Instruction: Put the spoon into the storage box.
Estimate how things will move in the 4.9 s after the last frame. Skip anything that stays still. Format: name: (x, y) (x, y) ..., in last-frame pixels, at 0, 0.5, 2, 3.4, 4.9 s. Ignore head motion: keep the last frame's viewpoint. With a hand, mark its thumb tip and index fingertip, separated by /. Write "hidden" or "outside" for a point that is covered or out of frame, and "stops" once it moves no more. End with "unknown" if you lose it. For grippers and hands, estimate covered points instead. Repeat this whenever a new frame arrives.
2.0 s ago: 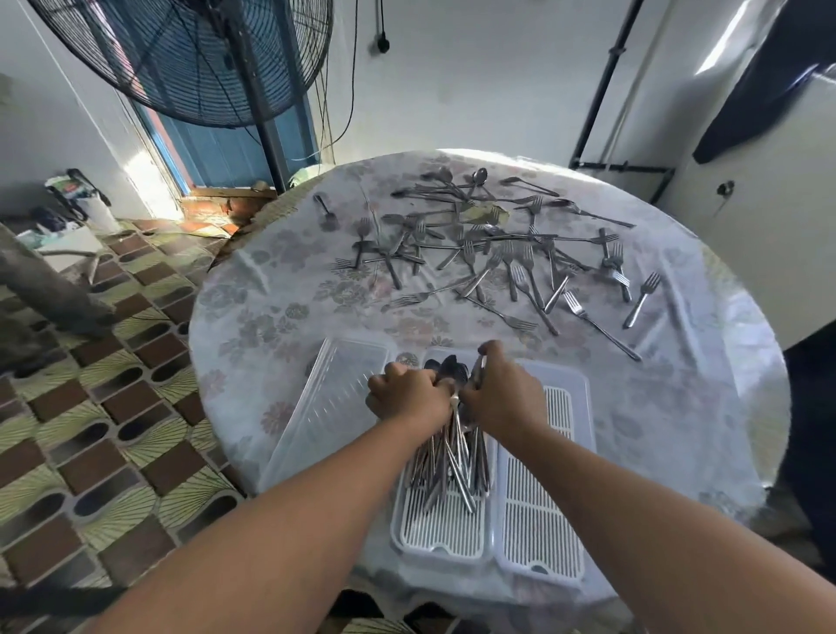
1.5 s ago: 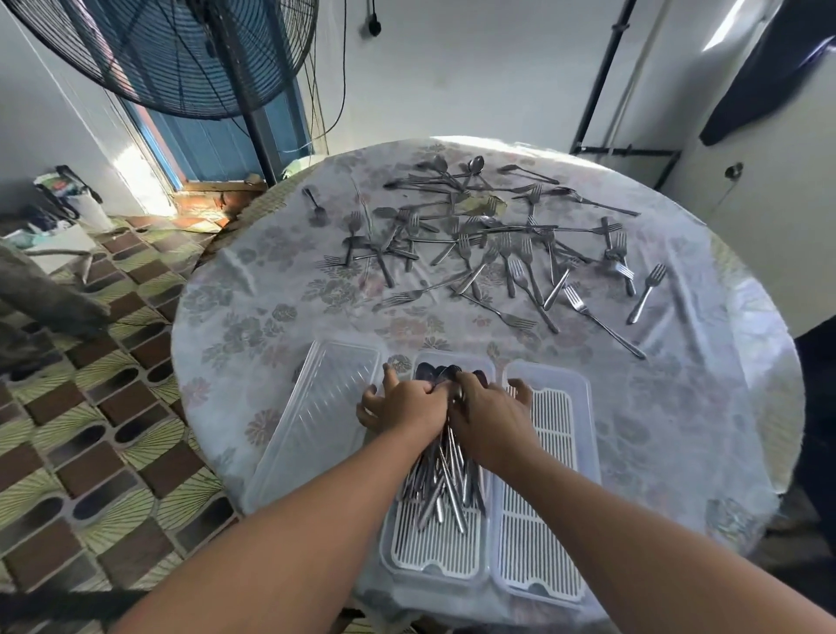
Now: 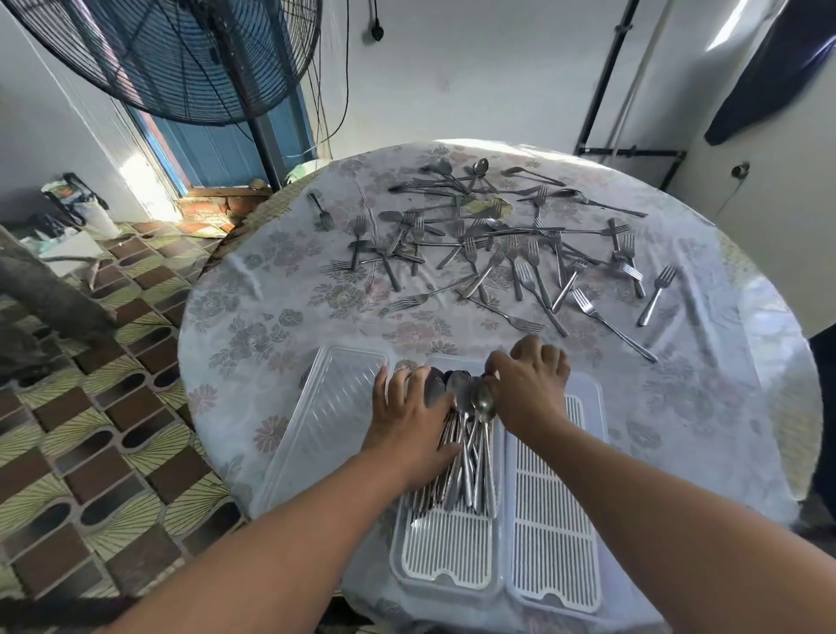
pile of metal spoons: (461, 444) (464, 455) (465, 419) (465, 419) hidden
left hand: (463, 437)/(454, 380) (476, 439)/(471, 397) (376, 269)/(375, 282) (356, 185)/(358, 188) (436, 177)/(437, 181)
right hand: (490, 379)/(488, 366) (473, 401)/(489, 382) (413, 284)/(410, 286) (371, 198)/(379, 196) (507, 223)/(510, 220)

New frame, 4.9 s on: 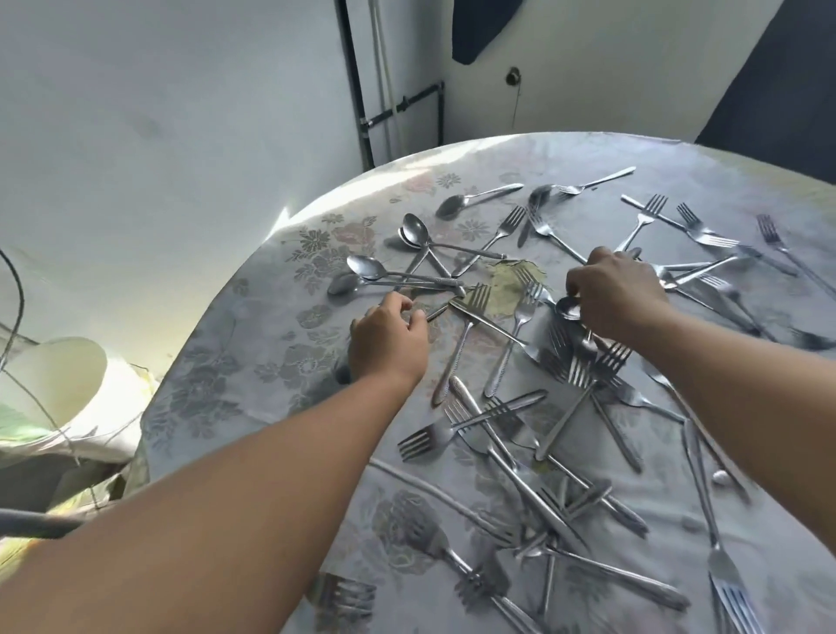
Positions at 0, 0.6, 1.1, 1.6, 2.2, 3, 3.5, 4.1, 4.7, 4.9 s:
small bunch of metal spoons: (575, 311) (557, 307) (476, 262) (414, 282) (471, 239) (440, 256) (426, 248) (400, 274) (416, 247) (409, 276)
left hand: (416, 306)/(411, 308) (446, 307)/(439, 311) (395, 294)/(394, 296) (353, 286)/(358, 296) (385, 269)/(388, 278) (417, 308)/(408, 309) (379, 250)/(374, 256) (351, 287)/(358, 296) (360, 264)/(369, 299) (396, 271)/(408, 313)
right hand: (584, 298)/(573, 289) (559, 296)/(555, 288) (466, 276)/(473, 264) (425, 284)/(421, 281) (481, 257)/(484, 247) (446, 277)/(463, 271) (454, 267)/(462, 283) (420, 291)/(435, 291) (414, 275)/(430, 300) (410, 307)/(427, 337)

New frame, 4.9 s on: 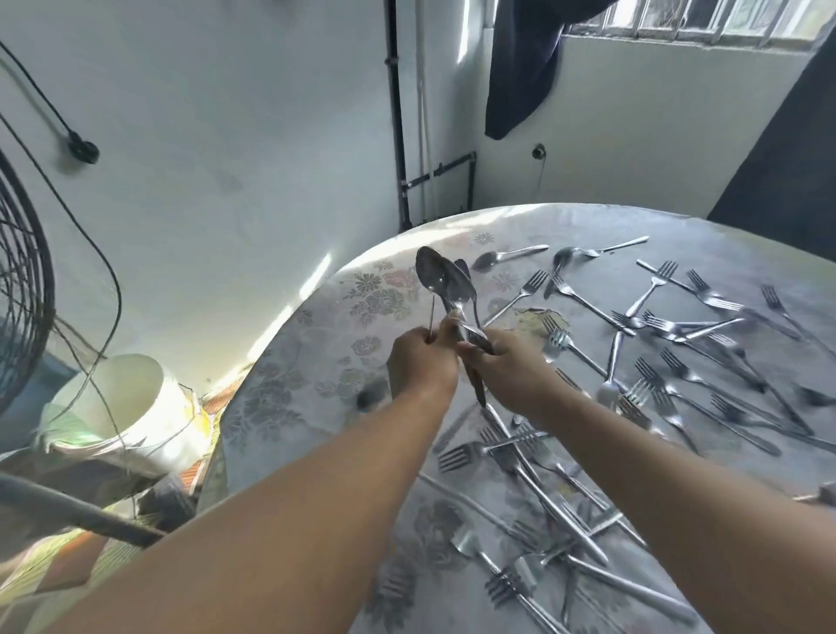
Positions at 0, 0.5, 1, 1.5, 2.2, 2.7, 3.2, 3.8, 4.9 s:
small bunch of metal spoons: (460, 314) (581, 453) outside outside outside outside outside outside outside
left hand: (451, 309)/(457, 343) (571, 456)/(576, 486) outside outside outside outside outside outside outside
right hand: (458, 339)/(471, 365) (587, 512)/(590, 535) outside outside outside outside outside outside outside

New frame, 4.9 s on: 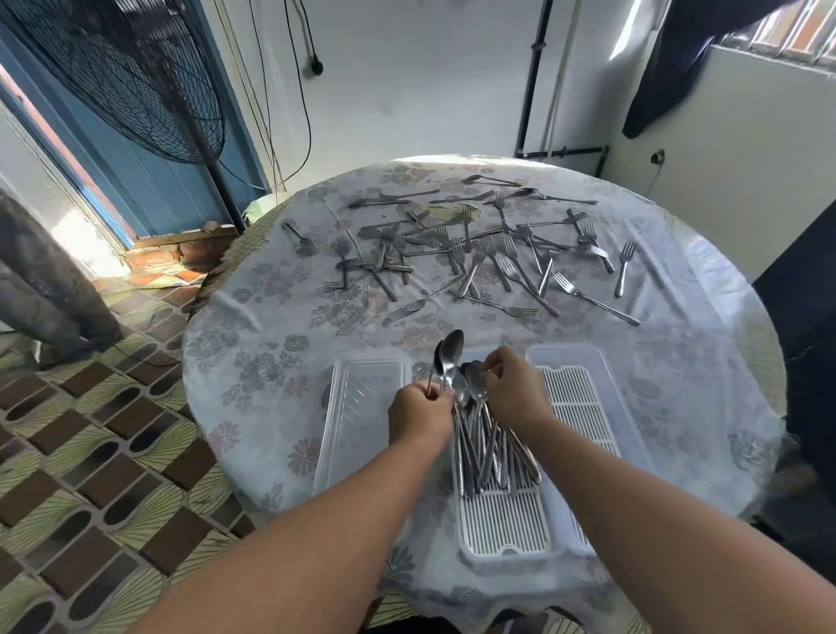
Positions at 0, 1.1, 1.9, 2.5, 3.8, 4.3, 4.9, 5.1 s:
pile of metal spoons: (486, 442) (486, 442) (496, 461) (485, 438) (492, 432) (496, 428) (493, 432) (495, 434)
small bunch of metal spoons: (460, 399) (484, 391) (496, 454) (483, 425) hidden hidden hidden hidden
left hand: (450, 386)/(450, 405) (487, 382)/(482, 410) (522, 377)/(538, 338) (485, 437)/(463, 414) (496, 420)/(471, 361) (507, 444)/(495, 376) (494, 440)/(485, 400) (497, 459)/(481, 445)
right hand: (490, 372)/(488, 368) (492, 361)/(490, 367) (491, 339)/(454, 368) (491, 375)/(493, 352) (514, 394)/(517, 378) (508, 360)/(510, 342) (498, 393)/(511, 388) (492, 406)/(510, 415)

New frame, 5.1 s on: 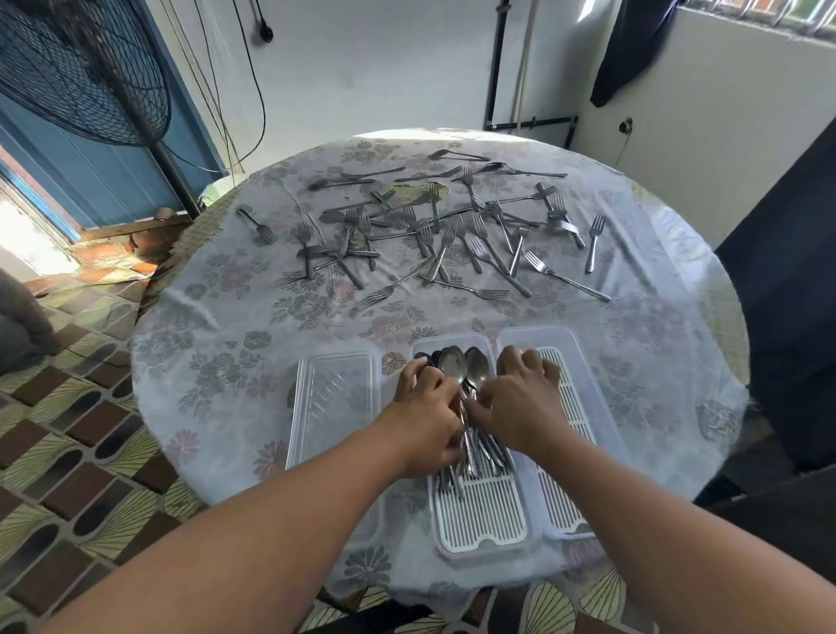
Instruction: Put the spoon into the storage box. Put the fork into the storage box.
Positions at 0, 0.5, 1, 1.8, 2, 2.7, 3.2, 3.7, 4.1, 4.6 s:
pile of metal spoons: (468, 425) (455, 423) (452, 419) (464, 367) stops
left hand: (471, 450)/(454, 436) (453, 423)/(432, 399) (445, 404)/(421, 369) (503, 306)/(503, 316) (551, 286)/(548, 293) (549, 212)/(550, 221) (544, 188)/(546, 192) (526, 166)/(524, 169) (489, 217)/(492, 215) (498, 178)/(495, 185)
right hand: (464, 396)/(483, 402) (461, 404)/(466, 378) (456, 403)/(464, 375) (528, 322)/(526, 311) (575, 308)/(568, 297) (583, 224)/(580, 223) (564, 189)/(561, 192) (547, 170)/(543, 173) (525, 185)/(520, 187) (506, 172)/(503, 177)

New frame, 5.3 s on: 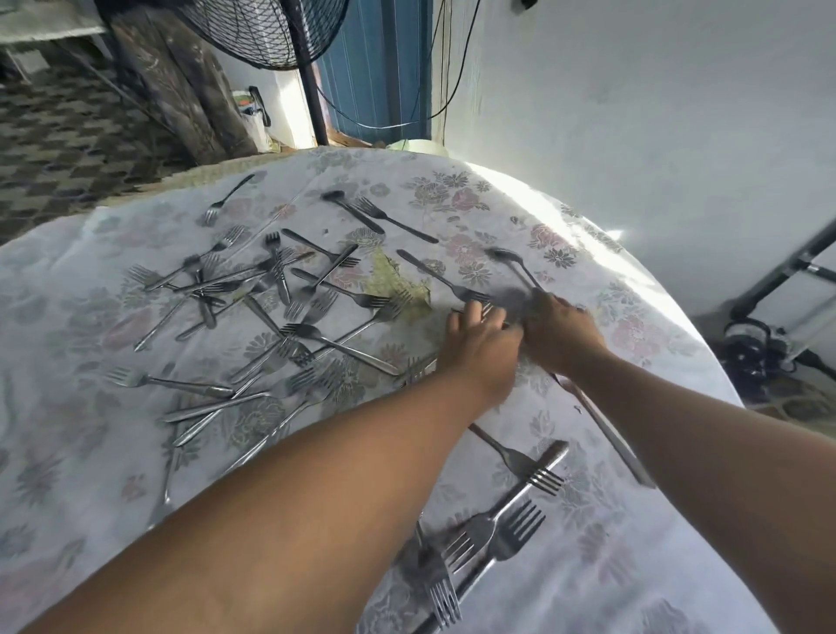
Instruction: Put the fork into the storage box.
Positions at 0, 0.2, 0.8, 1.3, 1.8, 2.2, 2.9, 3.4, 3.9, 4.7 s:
metal spoon: (525, 275) (512, 305) (557, 283) (470, 333) (200, 416) (104, 425) outside outside hidden hidden
metal spoon: (509, 307) (501, 304) (474, 295) (365, 335) (120, 429) (24, 438) outside outside hidden hidden
left hand: (496, 347)/(515, 332) (500, 351)/(517, 335) (468, 307)/(466, 307) (362, 334)/(368, 338) (82, 444)/(106, 445) outside/(1, 464) outside outside outside outside
right hand: (529, 320)/(530, 305) (537, 322)/(530, 322) (583, 314)/(580, 292) (470, 376)/(459, 379) (153, 479)/(134, 489) (21, 489)/(19, 500) outside outside outside outside

